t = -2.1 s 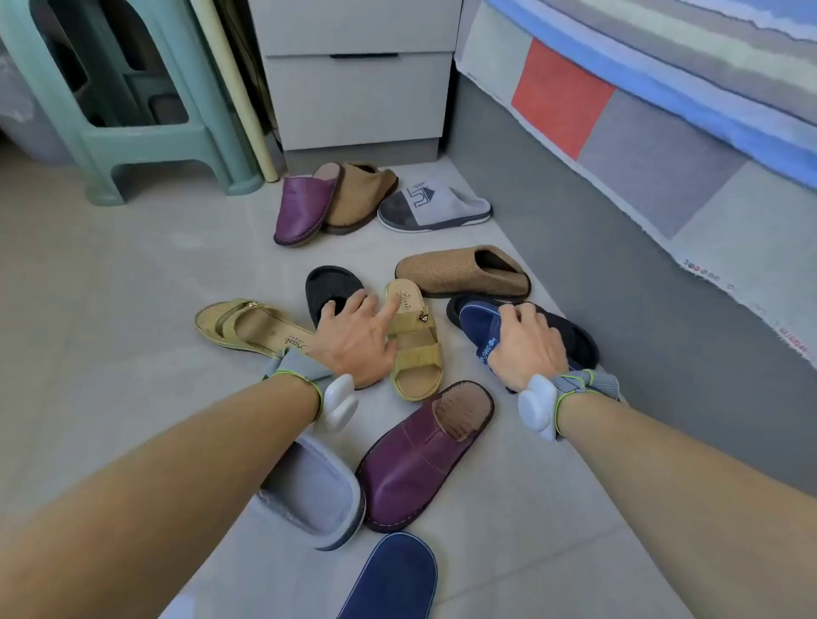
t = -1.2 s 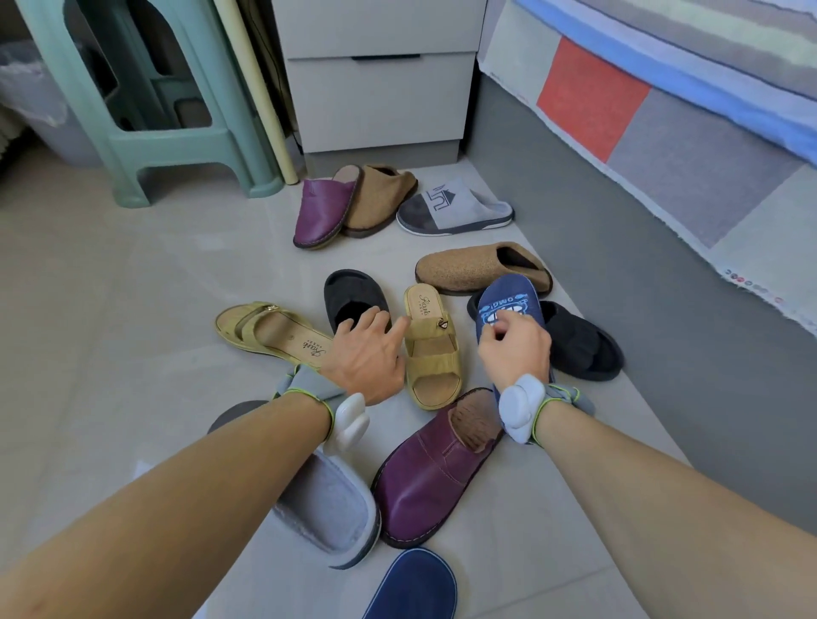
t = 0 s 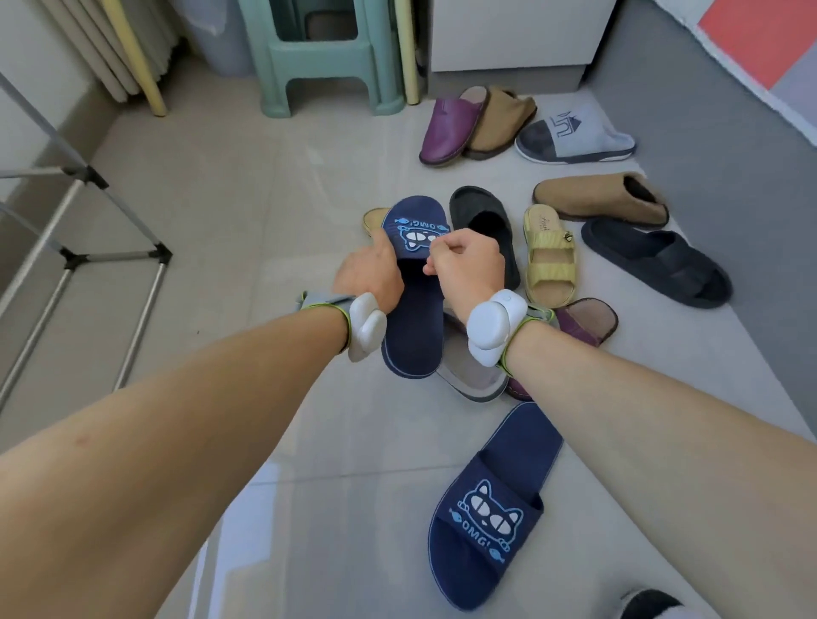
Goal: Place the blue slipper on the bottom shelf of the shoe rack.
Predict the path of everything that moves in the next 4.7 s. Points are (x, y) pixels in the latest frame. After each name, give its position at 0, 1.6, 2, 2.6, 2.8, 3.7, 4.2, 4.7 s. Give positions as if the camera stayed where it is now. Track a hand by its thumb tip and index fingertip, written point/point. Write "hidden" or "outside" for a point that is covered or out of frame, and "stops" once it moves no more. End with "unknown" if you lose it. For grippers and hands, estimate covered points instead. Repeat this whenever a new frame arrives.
navy blue slide with cat print: (415, 286) (275, 324) (260, 330) (236, 347) (238, 344) (122, 360) (9, 423) (1, 444)
navy blue slide with cat print: (495, 504) (430, 317) (380, 315) (316, 313) (315, 309) (200, 287) (114, 338) (88, 372)
left hand: (380, 264)/(378, 247) (228, 314)/(226, 298) (219, 322)/(220, 313) (194, 356)/(186, 347) (197, 351)/(190, 348) (117, 402)/(122, 383) (121, 418)/(51, 424) (78, 442)/(43, 450)
right hand: (442, 247)/(427, 249) (434, 321)/(443, 312) unknown

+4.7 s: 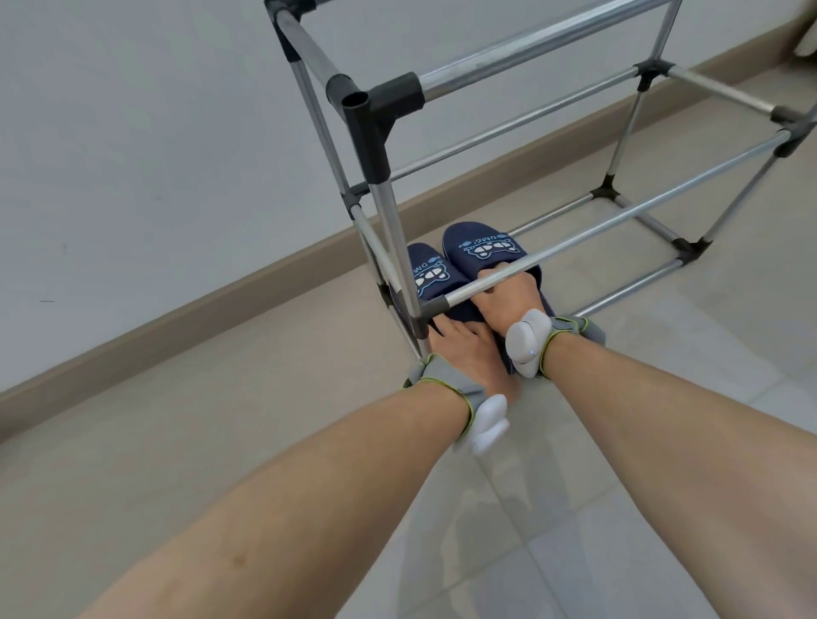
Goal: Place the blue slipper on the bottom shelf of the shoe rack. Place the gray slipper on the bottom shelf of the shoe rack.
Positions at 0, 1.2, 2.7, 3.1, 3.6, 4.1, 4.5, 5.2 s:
navy blue slide with cat print: (498, 274) (502, 292) hidden hidden hidden hidden hidden hidden
left hand: (476, 351)/(454, 327) (520, 349)/(501, 323) outside unknown
right hand: (474, 288)/(481, 304) (536, 330)/(547, 318) unknown

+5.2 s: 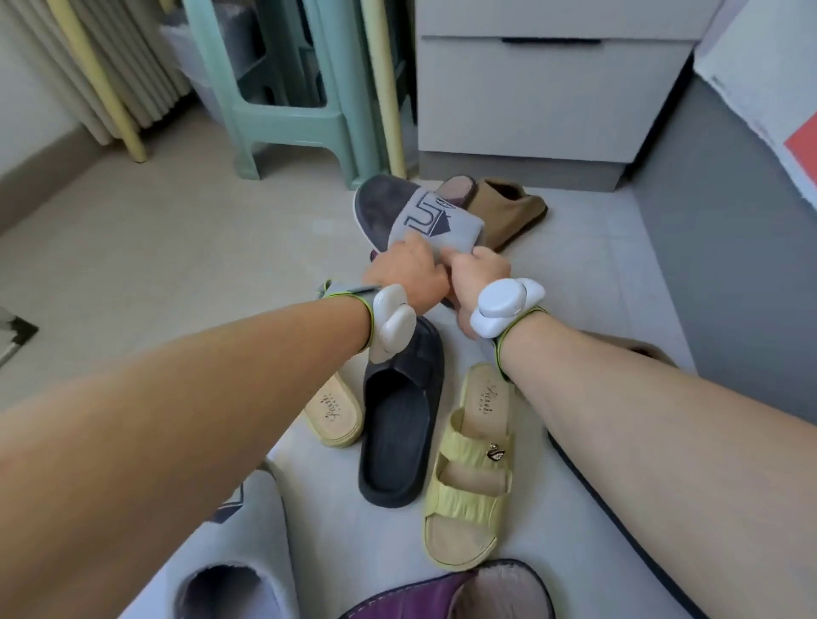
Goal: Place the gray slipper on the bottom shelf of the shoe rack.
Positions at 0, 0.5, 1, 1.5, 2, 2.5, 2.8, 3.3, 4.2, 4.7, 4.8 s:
gray slipper with dark toe: (428, 230) (186, 377) (111, 539) (136, 549) (134, 547) (85, 502) outside outside outside outside outside
gray slipper with dark toe: (230, 562) (230, 562) (230, 562) (194, 538) (210, 512) (150, 451) (20, 400) outside outside outside outside
left hand: (436, 262)/(415, 255) (143, 348)/(107, 331) (5, 562)/outside (26, 608)/(16, 564) (85, 609)/(113, 579) (27, 577)/(55, 513) outside outside outside outside outside
right hand: (441, 257)/(447, 264) (118, 362)/(88, 367) (23, 592)/(42, 612) outside/(155, 581) (122, 582)/(159, 539) (62, 503)/(97, 473) outside outside outside outside outside

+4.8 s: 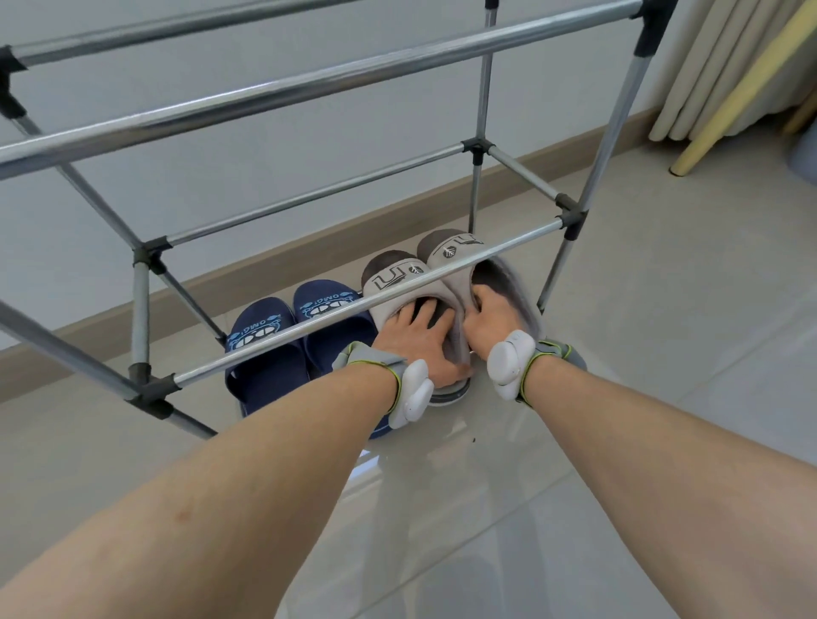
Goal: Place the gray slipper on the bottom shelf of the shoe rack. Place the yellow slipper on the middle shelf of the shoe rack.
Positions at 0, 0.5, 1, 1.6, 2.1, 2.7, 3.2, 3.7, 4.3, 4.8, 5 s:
yellow two-strap sandal: outside outside outside outside outside outside outside (692, 566) (602, 530) (631, 518) (710, 499)
yellow two-strap sandal: outside outside outside outside outside outside outside (624, 598) (505, 538) (539, 543) (588, 516)
left hand: (472, 365)/(455, 309) (452, 339)/(452, 337) outside unknown
right hand: (467, 307)/(462, 296) (511, 355)/(500, 357) outside unknown

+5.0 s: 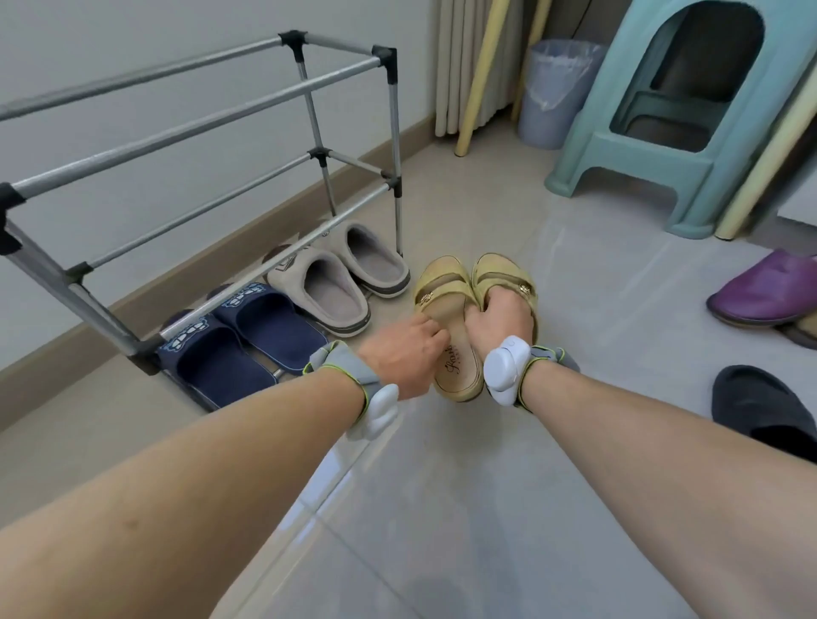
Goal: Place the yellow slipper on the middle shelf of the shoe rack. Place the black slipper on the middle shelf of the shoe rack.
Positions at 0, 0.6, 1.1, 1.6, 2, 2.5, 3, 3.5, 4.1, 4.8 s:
yellow two-strap sandal: (507, 306) (310, 189) (183, 210) (167, 218) (195, 238) (194, 233) (188, 234) (195, 237) stops
yellow two-strap sandal: (449, 327) (240, 212) (137, 240) (110, 258) (133, 264) (129, 261) (127, 262) (160, 261) stops
left hand: (436, 352)/(436, 346) (305, 276)/(271, 242) (219, 276)/(157, 233) (189, 262)/(148, 237) (203, 302)/(147, 267) (192, 327)/(149, 266) (168, 330)/(141, 303) (205, 290)/(206, 272) (510, 289)/(514, 279) outside/(816, 440)
right hand: (478, 305)/(487, 314) (301, 214)/(300, 220) (188, 218)/(182, 228) (156, 228)/(167, 226) (192, 237)/(206, 240) (185, 262)/(202, 242) (182, 261)/(194, 242) (223, 213)/(231, 234) (559, 257)/(547, 274) outside

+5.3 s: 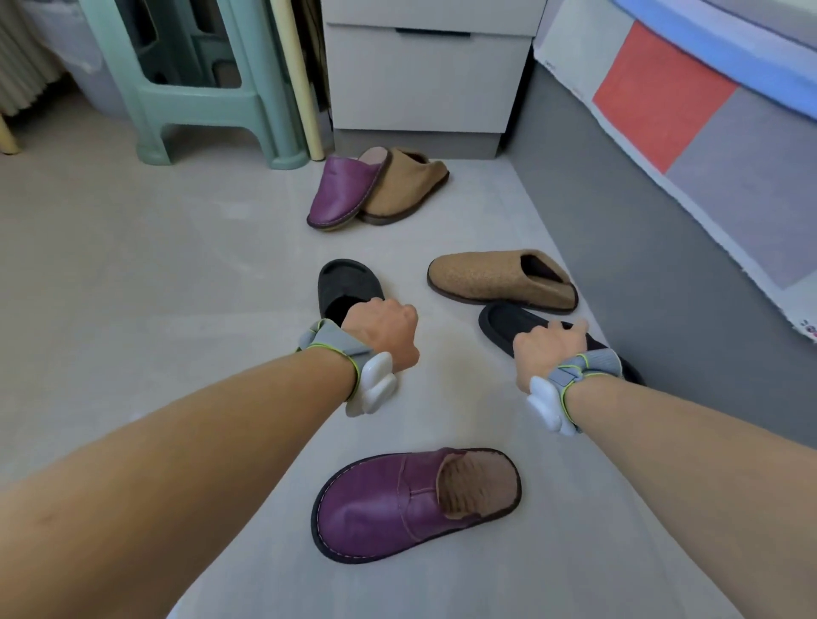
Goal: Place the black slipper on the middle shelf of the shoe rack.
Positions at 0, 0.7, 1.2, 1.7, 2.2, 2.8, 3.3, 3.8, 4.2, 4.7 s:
black slide slipper: (555, 342) (460, 300) (161, 327) (245, 335) (166, 320) outside hidden outside outside outside
black slide slipper: (354, 306) (354, 306) (354, 306) (359, 320) (291, 304) outside outside outside outside outside
left hand: (398, 332)/(399, 326) (370, 325)/(375, 308) (238, 330)/(238, 328) (291, 339)/(284, 337) (231, 327)/(230, 322) outside outside outside outside outside
right hand: (532, 362)/(526, 353) (493, 332)/(482, 330) (280, 337)/(262, 327) (323, 337)/(344, 318) (235, 314)/(250, 310) outside outside outside outside outside

